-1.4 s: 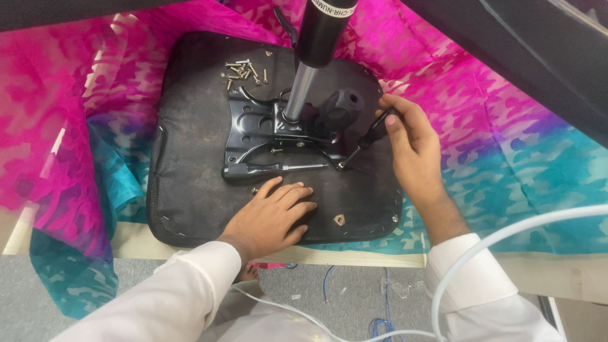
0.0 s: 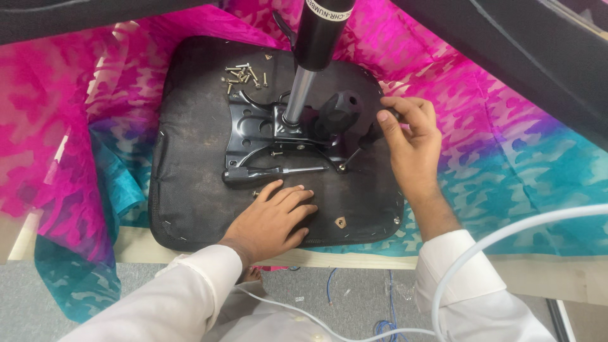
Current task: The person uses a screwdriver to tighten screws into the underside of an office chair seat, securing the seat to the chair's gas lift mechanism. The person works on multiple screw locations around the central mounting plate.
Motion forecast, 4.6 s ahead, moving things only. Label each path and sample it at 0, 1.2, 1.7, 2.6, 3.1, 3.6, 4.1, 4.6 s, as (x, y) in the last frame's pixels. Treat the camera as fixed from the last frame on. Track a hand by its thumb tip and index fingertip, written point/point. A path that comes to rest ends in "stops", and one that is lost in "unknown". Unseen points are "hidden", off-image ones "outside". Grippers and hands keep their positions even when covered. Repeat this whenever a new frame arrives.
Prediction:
right hand: (383, 113)/(385, 100) (400, 117)/(396, 103) (400, 120)/(400, 104) (391, 118)/(393, 107) (397, 119)/(398, 100) (396, 115)/(392, 96) (392, 116)/(393, 102) (396, 115)/(388, 109)

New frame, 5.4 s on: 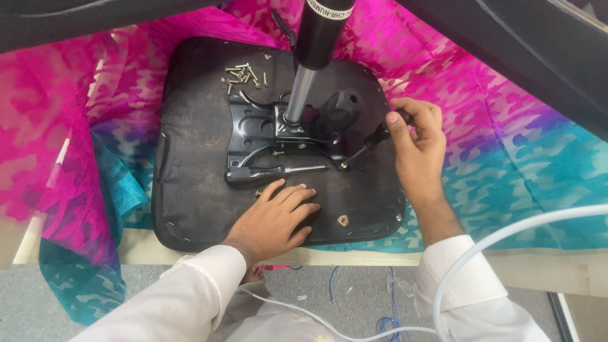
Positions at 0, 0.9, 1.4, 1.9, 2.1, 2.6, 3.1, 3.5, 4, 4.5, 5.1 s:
left hand: (309, 230)/(315, 206) (308, 231)/(316, 207) (309, 232)/(317, 206) (309, 230)/(317, 206) (309, 230)/(317, 206) (309, 231)/(316, 207) (308, 230)/(316, 206) (309, 231)/(317, 207) (308, 231)/(315, 207) (309, 231)/(316, 207) (313, 255)/(319, 210)
right hand: (391, 114)/(393, 104) (389, 115)/(387, 95) (389, 117)/(392, 100) (394, 118)/(399, 97) (396, 115)/(402, 89) (391, 115)/(398, 97) (395, 113)/(404, 88) (395, 110)/(398, 93) (398, 111)/(400, 91) (391, 113)/(395, 96) (397, 110)/(395, 91)

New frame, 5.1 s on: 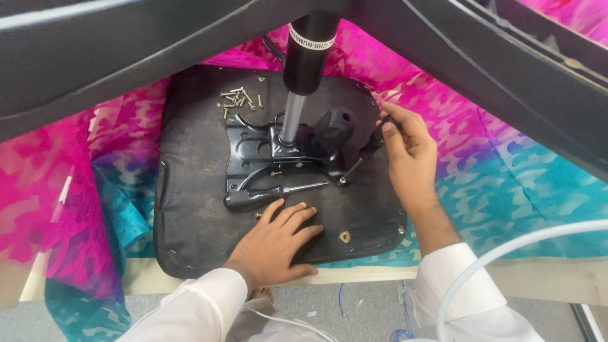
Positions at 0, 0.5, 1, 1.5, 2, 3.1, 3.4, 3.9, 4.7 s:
right hand: (386, 123)/(383, 105) (380, 123)/(378, 106) (370, 129)/(369, 110) (379, 135)/(382, 112) (366, 133)/(368, 117) (384, 127)/(384, 102) (382, 126)/(383, 100) (374, 126)/(376, 116) (377, 125)/(375, 108)

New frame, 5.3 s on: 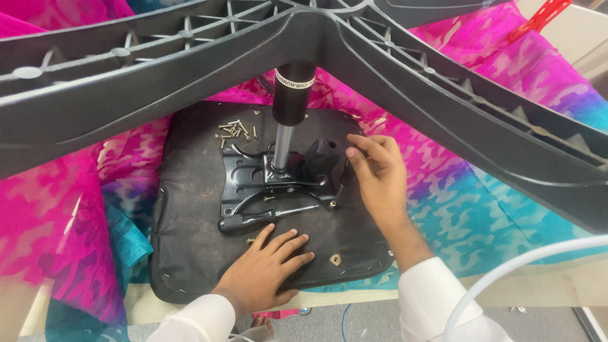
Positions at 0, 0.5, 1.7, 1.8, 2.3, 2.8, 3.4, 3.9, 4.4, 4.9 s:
right hand: (351, 152)/(350, 139) (358, 150)/(354, 136) (340, 155)/(346, 140) (348, 152)/(347, 138) (353, 152)/(354, 141) (358, 149)/(356, 133) (353, 150)/(355, 136) (362, 147)/(357, 132) (357, 151)/(353, 134) (353, 151)/(353, 137)

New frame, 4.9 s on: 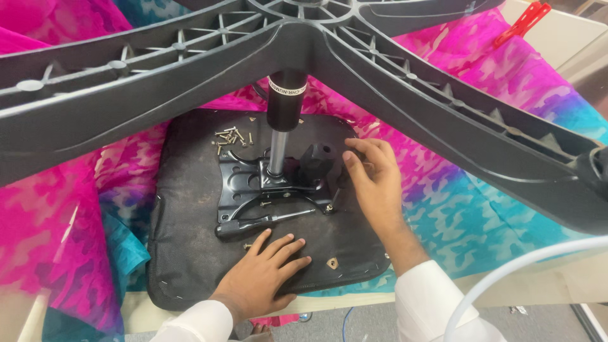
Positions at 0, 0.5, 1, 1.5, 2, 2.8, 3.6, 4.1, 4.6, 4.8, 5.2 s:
right hand: (348, 157)/(349, 143) (356, 152)/(356, 141) (361, 151)/(355, 140) (355, 156)/(353, 140) (347, 157)/(347, 145) (356, 150)/(352, 136) (353, 157)/(354, 144) (351, 154)/(351, 143) (355, 151)/(351, 135) (350, 154)/(351, 138) (346, 155)/(345, 136)

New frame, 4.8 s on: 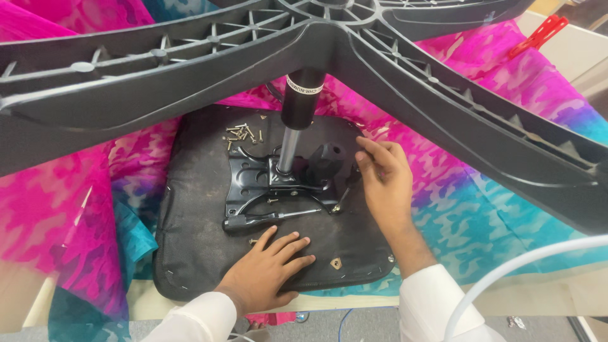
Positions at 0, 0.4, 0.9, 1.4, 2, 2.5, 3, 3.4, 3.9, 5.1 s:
black-handled flathead screwdriver: (352, 180) (350, 179) (351, 181) (323, 222) (322, 242) (321, 242) (321, 242) (320, 249) (322, 268) (394, 201)
brass-colored screw: (336, 208) (334, 211) (332, 211) hidden hidden (338, 212) (338, 212) (308, 217) (267, 225) (261, 223)
left hand: (294, 297)/(312, 256) (296, 297)/(313, 256) (304, 284)/(305, 249) (288, 240)/(289, 241) (289, 250)/(292, 247) (288, 251)/(288, 250) (288, 252)/(287, 250) (287, 256)/(286, 255) (288, 273)/(288, 270) (310, 264)/(316, 248)
right hand: (359, 156)/(361, 139) (355, 156)/(355, 138) (382, 148)/(376, 140) (357, 187)/(353, 185) (330, 193)/(339, 188) (335, 205)/(338, 203) (343, 211)/(342, 206) (321, 221)/(321, 213) (275, 236)/(274, 229) (408, 186)/(433, 172)

